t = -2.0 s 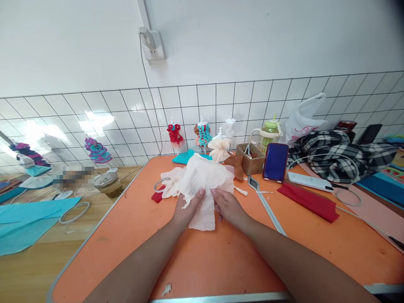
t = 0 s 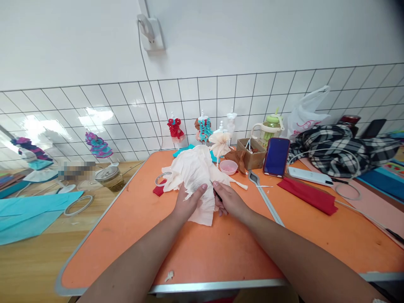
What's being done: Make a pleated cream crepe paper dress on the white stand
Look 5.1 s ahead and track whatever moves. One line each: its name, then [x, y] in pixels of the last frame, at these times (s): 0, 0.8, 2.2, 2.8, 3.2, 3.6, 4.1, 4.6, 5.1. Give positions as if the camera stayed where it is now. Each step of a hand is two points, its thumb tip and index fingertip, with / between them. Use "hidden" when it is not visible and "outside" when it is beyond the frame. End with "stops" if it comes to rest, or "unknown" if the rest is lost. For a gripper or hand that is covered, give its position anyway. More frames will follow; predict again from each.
large cream crepe paper sheet: [198, 182] [202, 183] [204, 186] [212, 185] [212, 175] [210, 176] [209, 178] [209, 178] [206, 183]
left hand: [207, 185]/[206, 182] [210, 186]/[205, 178] [194, 179]/[199, 178] [197, 182]/[212, 178] [204, 184]/[210, 176] [207, 181]/[212, 176] [206, 182]/[209, 181] [202, 180]/[207, 179] [202, 180]/[205, 176]
right hand: [214, 182]/[215, 196] [215, 181]/[215, 195] [213, 183]/[214, 198] [219, 179]/[213, 189] [215, 181]/[215, 194] [215, 183]/[207, 191] [214, 184]/[204, 188] stops

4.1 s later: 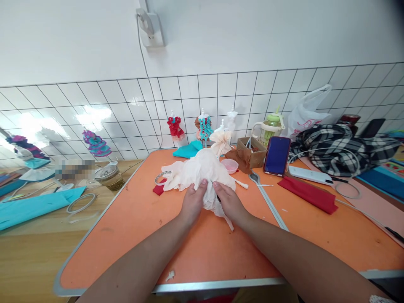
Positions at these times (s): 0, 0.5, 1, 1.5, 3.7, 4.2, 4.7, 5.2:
large cream crepe paper sheet: [210, 177] [209, 177] [206, 181] [213, 178] [208, 188] [209, 190] [209, 190] [210, 187]
black thread snips: [218, 199] hidden hidden hidden [222, 204] [223, 206] hidden hidden
right hand: [215, 183]/[205, 187] [215, 183]/[204, 188] [214, 183]/[202, 188] [216, 180]/[211, 192] [215, 182]/[208, 196] [214, 183]/[203, 188] stops

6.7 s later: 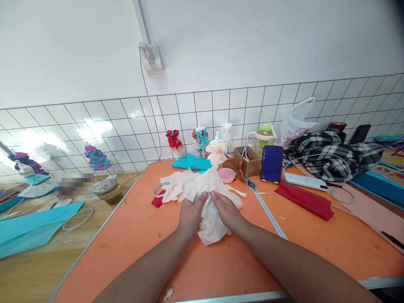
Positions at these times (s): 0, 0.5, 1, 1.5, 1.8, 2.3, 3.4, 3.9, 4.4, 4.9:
large cream crepe paper sheet: [210, 198] [208, 199] [207, 198] [204, 207] [206, 208] [207, 208] [207, 207] [208, 216] [209, 219] [211, 220]
left hand: [208, 192]/[207, 188] [199, 190]/[199, 185] [202, 194]/[204, 190] [201, 197]/[206, 193] [204, 200]/[209, 198] [203, 197]/[205, 201] [201, 191]/[205, 198] [204, 195]/[206, 206] [204, 196]/[204, 209] [207, 199]/[210, 211]
right hand: [212, 192]/[203, 197] [212, 192]/[206, 203] [209, 195]/[211, 209] [210, 194]/[210, 209] [209, 194]/[213, 208] [208, 196]/[212, 208] [209, 194]/[212, 207] [210, 193]/[211, 210] [209, 195]/[211, 209] [211, 192]/[213, 208]

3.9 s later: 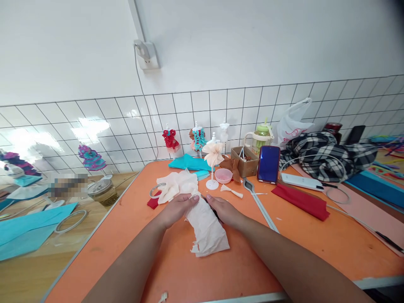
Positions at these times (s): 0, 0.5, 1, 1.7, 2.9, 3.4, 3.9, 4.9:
large cream crepe paper sheet: [203, 217] [204, 221] [206, 221] [206, 222] [199, 230] [177, 205] [172, 201] [165, 194]
small cream crepe paper rectangle: hidden hidden hidden hidden hidden [200, 205] [205, 208] [219, 204]
black thread snips: [211, 208] [211, 208] [211, 203] hidden [209, 206] [210, 199] [228, 192] [245, 178]
left hand: [199, 196]/[202, 207] [199, 197]/[200, 211] [203, 200]/[206, 213] [203, 198]/[204, 211] [204, 206]/[209, 215] [175, 196]/[178, 197] unknown

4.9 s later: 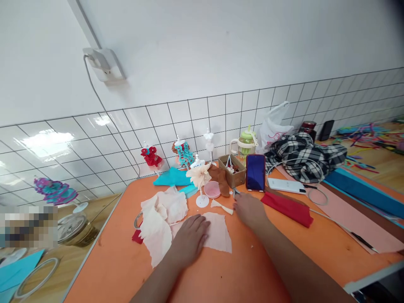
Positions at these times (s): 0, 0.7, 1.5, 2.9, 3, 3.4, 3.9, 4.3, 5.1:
small cream crepe paper rectangle: [211, 231] [212, 237] [202, 239] [197, 261] [195, 265] [175, 225] [183, 223] [191, 227] [194, 228]
black thread snips: [235, 194] [250, 216] [250, 216] [218, 250] [216, 243] [211, 219] [211, 238] [214, 235] [214, 235]
narrow twisted cream paper strip: [222, 206] [217, 206] [216, 215] [213, 225] [213, 225] hidden hidden hidden hidden
left hand: [205, 238]/[212, 227] [202, 243]/[202, 223] [201, 246]/[194, 222] [195, 248]/[190, 244] [195, 252]/[192, 247] [174, 228]/[178, 217] [186, 227]/[187, 215] [196, 234]/[193, 224] [200, 240]/[198, 228]
right hand: [233, 208]/[235, 204] [218, 211]/[219, 213] [220, 224]/[223, 222] [221, 263]/[221, 258] [218, 261]/[218, 252] [212, 225]/[211, 223] [209, 227]/[210, 244] [213, 220]/[214, 241] [211, 221]/[216, 242]

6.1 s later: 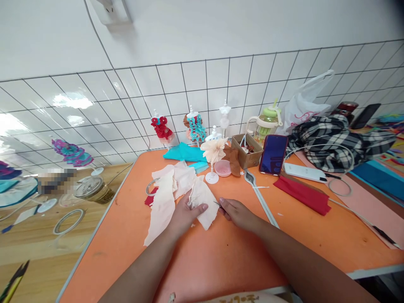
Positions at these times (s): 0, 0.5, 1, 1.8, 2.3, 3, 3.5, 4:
left hand: [208, 204]/[203, 192] [207, 204]/[201, 190] [208, 204]/[201, 189] [210, 206]/[203, 190] [210, 207]/[201, 189] [210, 205]/[194, 181] stops

